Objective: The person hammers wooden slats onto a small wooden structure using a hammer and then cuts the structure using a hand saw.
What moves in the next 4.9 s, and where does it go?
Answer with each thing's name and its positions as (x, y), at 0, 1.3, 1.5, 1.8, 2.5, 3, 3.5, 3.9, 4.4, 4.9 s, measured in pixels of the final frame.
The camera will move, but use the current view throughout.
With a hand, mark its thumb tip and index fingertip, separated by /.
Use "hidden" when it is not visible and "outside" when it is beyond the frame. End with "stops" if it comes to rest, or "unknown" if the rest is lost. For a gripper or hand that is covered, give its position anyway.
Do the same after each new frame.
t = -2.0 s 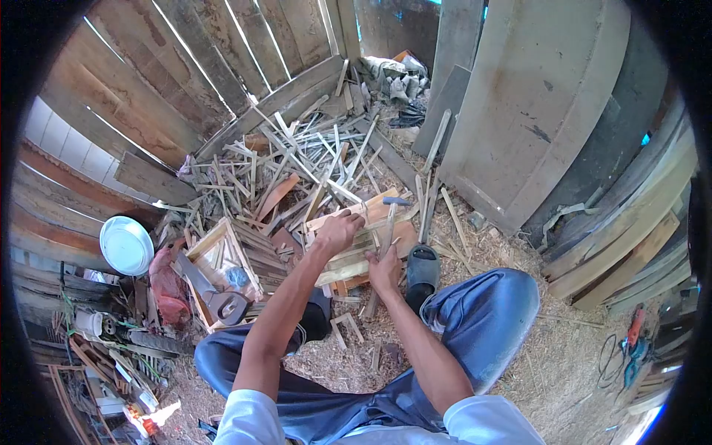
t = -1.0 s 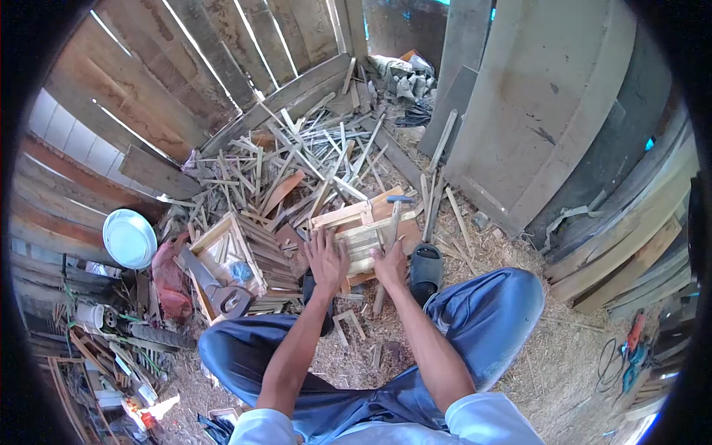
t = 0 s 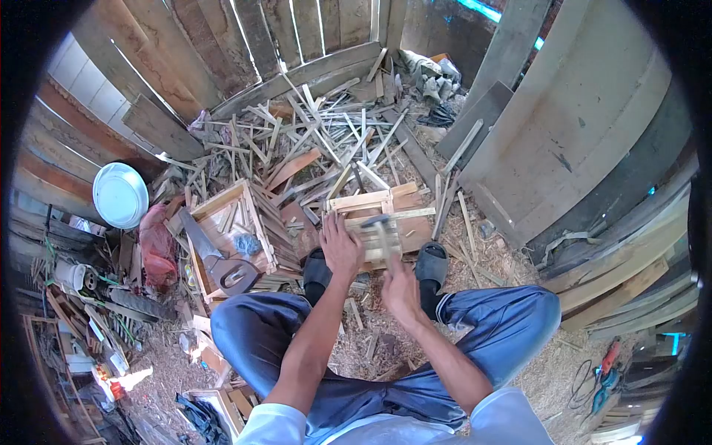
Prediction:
hammer with wooden handle: (387, 247) (376, 243) (401, 232) (427, 206) (418, 214) (417, 210) (419, 207) (420, 197) (424, 193) (420, 199)
right hand: (386, 272)/(394, 252) (379, 263)/(388, 241) (397, 247)/(399, 242) (437, 213)/(435, 219) (428, 219)/(433, 229) (429, 214)/(433, 221) (430, 212)/(433, 218) (431, 205)/(433, 208) (432, 200)/(433, 206) (430, 207)/(433, 210)

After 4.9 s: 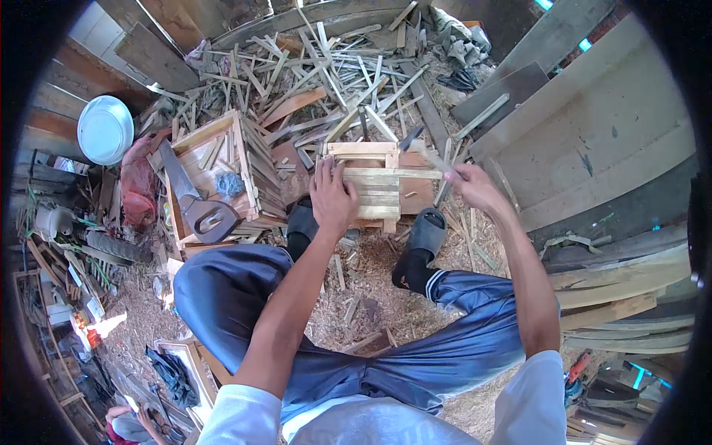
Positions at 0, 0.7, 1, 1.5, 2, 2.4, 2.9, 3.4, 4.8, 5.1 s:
hammer with wooden handle: (435, 160) (436, 157) (431, 172) (429, 165) (421, 171) (413, 177) (412, 179) (417, 165) (419, 167) (422, 162)
right hand: (446, 172)/(446, 175) (447, 169)/(448, 173) (445, 181)/(446, 186) (444, 174)/(443, 175) (437, 189)/(440, 180) (430, 195)/(434, 184) (429, 198)/(436, 197) (430, 191)/(436, 189) (430, 190)/(435, 188) (434, 189)/(435, 178)

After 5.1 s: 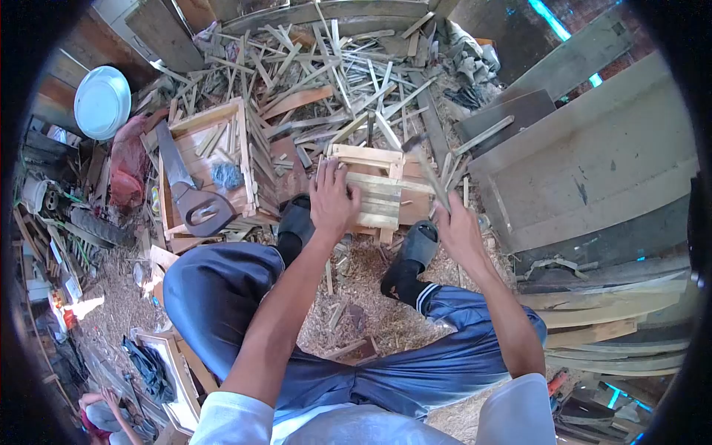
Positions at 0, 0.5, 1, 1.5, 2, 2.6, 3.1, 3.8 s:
hammer with wooden handle: (431, 176) (419, 191) (420, 197) (436, 184) (418, 196) (422, 201) (427, 215) (422, 211)
right hand: (439, 204)/(440, 194) (435, 208)/(441, 203) (436, 212)/(444, 212) (438, 209)/(443, 208) (433, 216)/(438, 212) (428, 223)/(434, 220) (417, 222)/(413, 235) (410, 227)/(408, 234)

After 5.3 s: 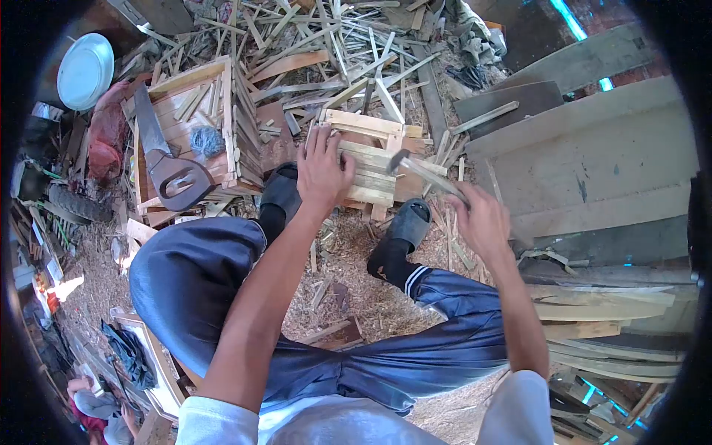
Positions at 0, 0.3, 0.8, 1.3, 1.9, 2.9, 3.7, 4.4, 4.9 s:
hammer with wooden handle: (434, 180) (424, 197) (431, 189) (423, 188) (428, 189) (424, 188) (406, 181) (403, 182) (413, 182)
right hand: (454, 194)/(459, 184) (447, 207)/(452, 193) (448, 200)/(453, 187) (441, 200)/(444, 186) (424, 199)/(411, 207) (410, 198)/(398, 210) (420, 201)/(427, 193) (422, 203)/(425, 195) (429, 201)/(434, 194)

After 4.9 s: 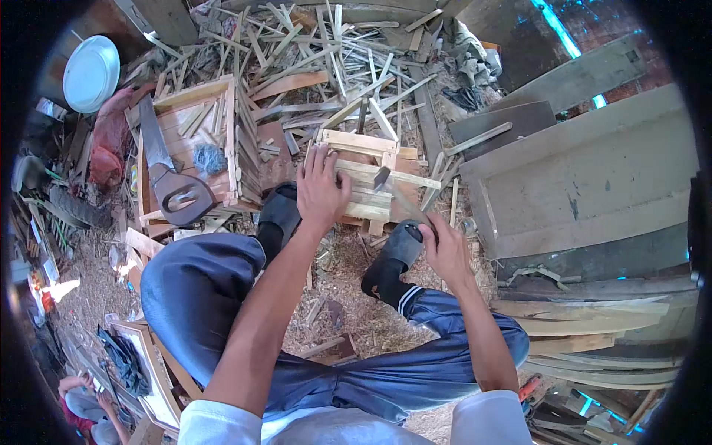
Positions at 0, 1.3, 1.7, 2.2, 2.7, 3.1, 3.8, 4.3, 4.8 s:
hammer with wooden handle: (406, 205) (417, 191) (414, 197) (415, 195) (430, 197) (414, 207) (414, 207) (416, 201) (413, 197)
right hand: (422, 223)/(426, 217) (419, 218)/(426, 223) (414, 220)/(424, 223) (419, 217)/(427, 219) (422, 224)/(428, 226) (412, 224)/(420, 222) (411, 228)/(419, 223) (422, 221)/(429, 217) (429, 214)/(432, 199)

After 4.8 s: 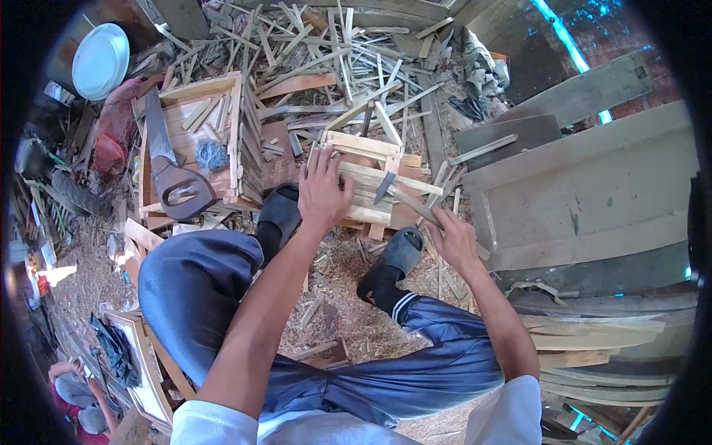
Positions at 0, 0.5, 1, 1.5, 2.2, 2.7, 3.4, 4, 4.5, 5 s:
hammer with wooden handle: (414, 205) (427, 193) (452, 249) (457, 268) (409, 255) (403, 255) (398, 251) (396, 250) (395, 252) (396, 243)
small slatted wooden structure: (362, 180) (362, 182) (364, 190) (352, 220) (348, 218) (348, 215) (348, 213) stops
left hand: (343, 174)/(335, 152) (345, 172)/(340, 153) (371, 229)/(381, 171) (356, 257)/(373, 201) (371, 223)/(363, 195) (370, 220)/(362, 194) (373, 219)/(363, 190) (370, 222)/(361, 191) (370, 220)/(361, 192) (374, 216)/(362, 191)
right hand: (429, 223)/(433, 208) (438, 213)/(442, 199) (441, 263)/(432, 266) (449, 271)/(442, 271) (405, 273)/(415, 260) (398, 272)/(408, 261) (390, 267)/(398, 267) (389, 269)/(395, 270) (387, 271)/(396, 268) (387, 258)/(394, 259)

